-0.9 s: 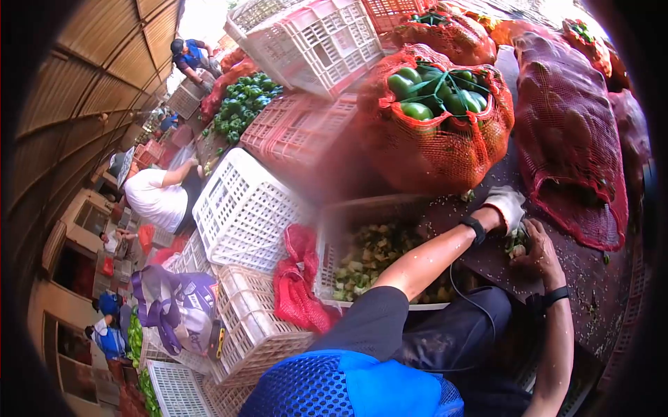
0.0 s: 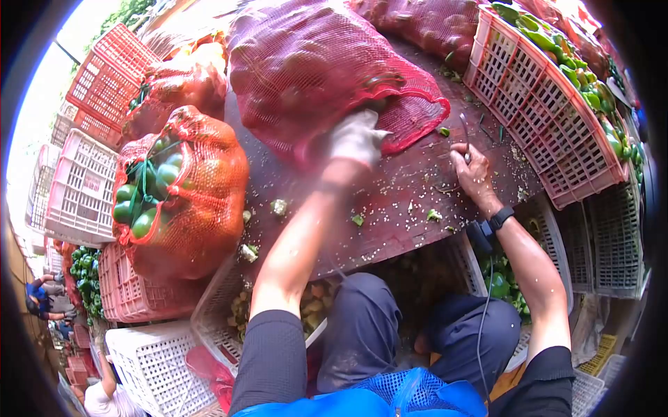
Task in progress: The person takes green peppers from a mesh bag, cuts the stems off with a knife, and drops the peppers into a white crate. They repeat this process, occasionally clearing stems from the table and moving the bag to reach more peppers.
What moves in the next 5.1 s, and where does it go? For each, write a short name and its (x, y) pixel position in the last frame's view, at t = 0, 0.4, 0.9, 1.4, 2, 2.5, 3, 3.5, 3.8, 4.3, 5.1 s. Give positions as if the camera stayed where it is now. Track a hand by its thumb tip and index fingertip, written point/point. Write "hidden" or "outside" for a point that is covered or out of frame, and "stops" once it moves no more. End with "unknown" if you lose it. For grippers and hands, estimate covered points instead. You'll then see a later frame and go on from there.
purple-red mesh bag of peppers: (318, 78) (322, 71) (333, 76) (327, 78) (324, 68) (322, 60) (324, 69) stops
curved knife: (466, 144) (462, 149) (463, 147) (464, 145) (465, 143) (456, 134) (467, 139) (483, 138) hidden hidden (495, 259)
large green pepper: hidden hidden hidden (431, 206) (441, 157) (436, 146) (446, 149) (454, 148) (465, 172) (490, 273) (453, 201)
green pepper: hidden hidden hidden (348, 157) (354, 220) stops
green pepper: hidden hidden hidden hidden (379, 162) (392, 176) stops
left hand: (376, 134)/(373, 124) (301, 98)/(296, 97) (352, 94)/(347, 83) (308, 104)/(305, 104) (328, 83)/(323, 86) (331, 110)/(327, 110) (316, 109)/(313, 118) (359, 123)/(361, 112) (441, 179)/(451, 150) (490, 261)/(495, 227) (449, 235)/(458, 196)
right hand: (455, 153)/(453, 152) (454, 161)/(453, 162) (456, 160)/(454, 161) (432, 216)/(441, 170) (446, 163)/(456, 135) (435, 160)/(450, 132) (446, 167)/(460, 135) (460, 163)/(467, 141) (481, 200)/(486, 149) (507, 311)/(500, 255) (497, 278)/(494, 280)

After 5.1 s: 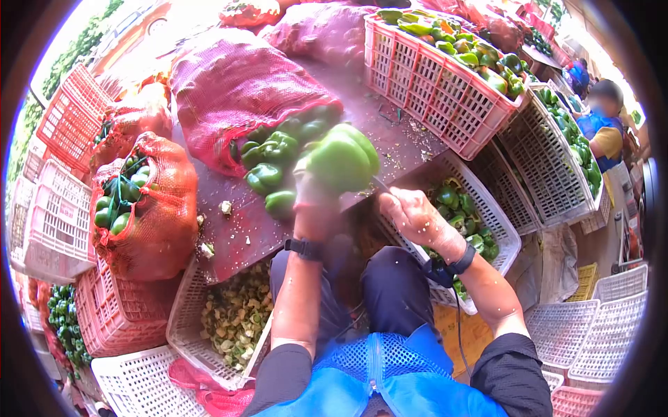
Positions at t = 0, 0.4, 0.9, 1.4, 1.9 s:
curved knife: (382, 187) (413, 154) (426, 168) (452, 170) (493, 188)
large green pepper: (342, 160) (377, 180) (397, 182) (418, 193) (414, 184)
left hand: (348, 186)/(345, 155) (366, 181)/(366, 162) (394, 189)/(394, 175) (413, 193)/(413, 185) (420, 175)/(418, 171)
right hand: (387, 199)/(391, 205) (394, 190)/(392, 150) (400, 205)/(405, 161) (432, 194)/(426, 179) (468, 202)/(487, 179)

